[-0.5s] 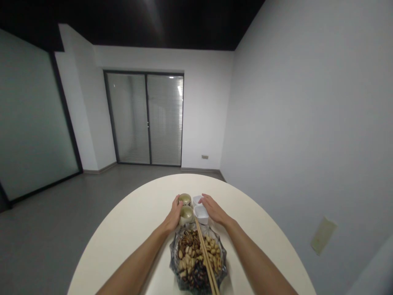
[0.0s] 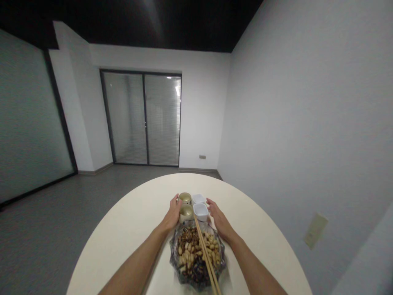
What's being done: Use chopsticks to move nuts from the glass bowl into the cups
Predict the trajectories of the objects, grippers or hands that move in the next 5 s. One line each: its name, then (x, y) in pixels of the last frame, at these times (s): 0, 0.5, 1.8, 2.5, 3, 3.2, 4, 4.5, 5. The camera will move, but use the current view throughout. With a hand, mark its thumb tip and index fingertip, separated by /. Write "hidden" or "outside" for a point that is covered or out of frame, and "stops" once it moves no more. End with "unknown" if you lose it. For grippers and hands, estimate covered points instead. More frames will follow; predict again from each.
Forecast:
wooden chopsticks: (206, 256) (206, 256) (206, 256) (206, 256) (206, 256) (206, 256) (208, 264) (229, 238) (222, 223)
right hand: (211, 205)/(205, 199) (209, 204)/(205, 199) (210, 221)/(209, 214) (211, 222)/(209, 214) (211, 222)/(209, 214) (217, 216)/(211, 209) (206, 253)/(198, 259) (210, 233)/(204, 233) (213, 222)/(213, 226)

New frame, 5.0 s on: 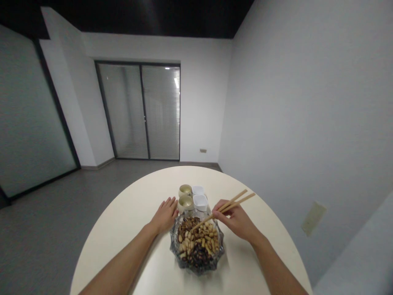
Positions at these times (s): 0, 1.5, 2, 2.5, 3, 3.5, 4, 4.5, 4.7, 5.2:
wooden chopsticks: (221, 211) (221, 209) (222, 211) (226, 218) (229, 211) (232, 207) (234, 203) (231, 202) stops
small brown nut: hidden hidden hidden (196, 236) (194, 225) (195, 212) (198, 197) (198, 191) stops
right hand: (212, 211)/(213, 215) (213, 209)/(213, 216) (212, 211)/(214, 216) (218, 206)/(220, 224) (225, 198)/(223, 214) (230, 195)/(224, 207) (232, 191)/(224, 201) (229, 190)/(221, 198) stops

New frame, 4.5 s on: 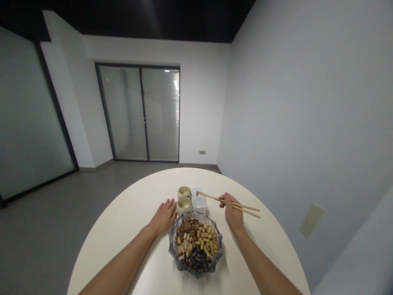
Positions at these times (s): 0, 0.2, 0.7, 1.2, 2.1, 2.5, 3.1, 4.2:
wooden chopsticks: (229, 203) (230, 203) (228, 203) (227, 203) (229, 206) (229, 209) stops
right hand: (226, 193)/(219, 200) (226, 193)/(219, 198) (223, 193)/(217, 199) (222, 194)/(216, 200) (221, 198)/(222, 209) (222, 200)/(224, 213) (218, 203)/(221, 217) (221, 201)/(219, 212)

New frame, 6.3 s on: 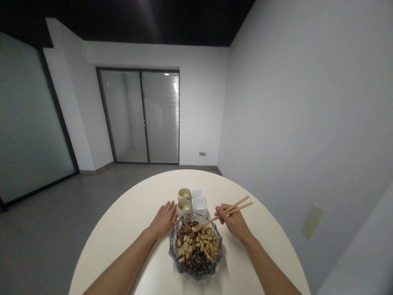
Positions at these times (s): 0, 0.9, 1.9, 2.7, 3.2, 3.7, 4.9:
wooden chopsticks: (222, 215) (216, 208) (228, 209) (228, 208) (228, 207) (229, 203) (227, 202)
pale tan nut: (195, 230) (195, 231) (195, 213) (196, 211) (197, 206) (199, 199) (199, 195)
right hand: (215, 206)/(215, 218) (208, 201)/(211, 214) (226, 198)/(221, 209) (226, 198)/(221, 208) (225, 197)/(220, 205) (226, 195)/(219, 200) (223, 194)/(217, 198)

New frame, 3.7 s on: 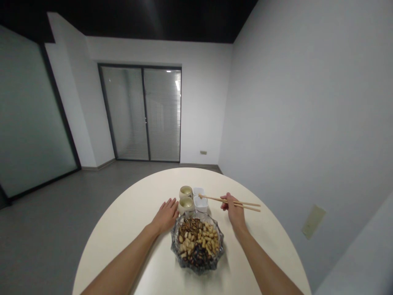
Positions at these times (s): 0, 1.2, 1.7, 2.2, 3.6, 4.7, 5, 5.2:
wooden chopsticks: (230, 202) (229, 200) (229, 200) (228, 200) (223, 214) stops
right hand: (228, 193)/(220, 198) (225, 192)/(218, 196) (223, 193)/(217, 196) (223, 194)/(217, 196) (214, 209)/(214, 220) (212, 210)/(213, 217) (213, 210)/(214, 216) (214, 207)/(215, 216)

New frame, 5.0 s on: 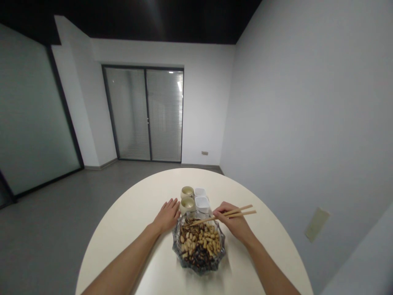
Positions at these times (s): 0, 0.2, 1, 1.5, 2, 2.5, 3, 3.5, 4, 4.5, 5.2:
wooden chopsticks: (223, 216) (223, 216) (224, 213) (231, 210) (235, 206) (236, 206) (237, 206) (235, 206) stops
dark brown nut: hidden hidden (191, 220) (195, 211) (200, 202) (201, 200) (203, 198) (202, 200) (201, 201) (201, 202) hidden
left hand: (179, 212)/(181, 202) (179, 211)/(181, 202) (179, 211)/(180, 202) (179, 212)/(180, 202) (178, 212)/(179, 202) (177, 212)/(178, 214) (180, 218)/(177, 221) stops
right hand: (214, 211)/(215, 217) (215, 209)/(216, 218) (219, 204)/(217, 215) (226, 200)/(223, 211) (231, 198)/(225, 204) (231, 197)/(226, 203) (231, 197)/(226, 203) (230, 197)/(225, 204) stops

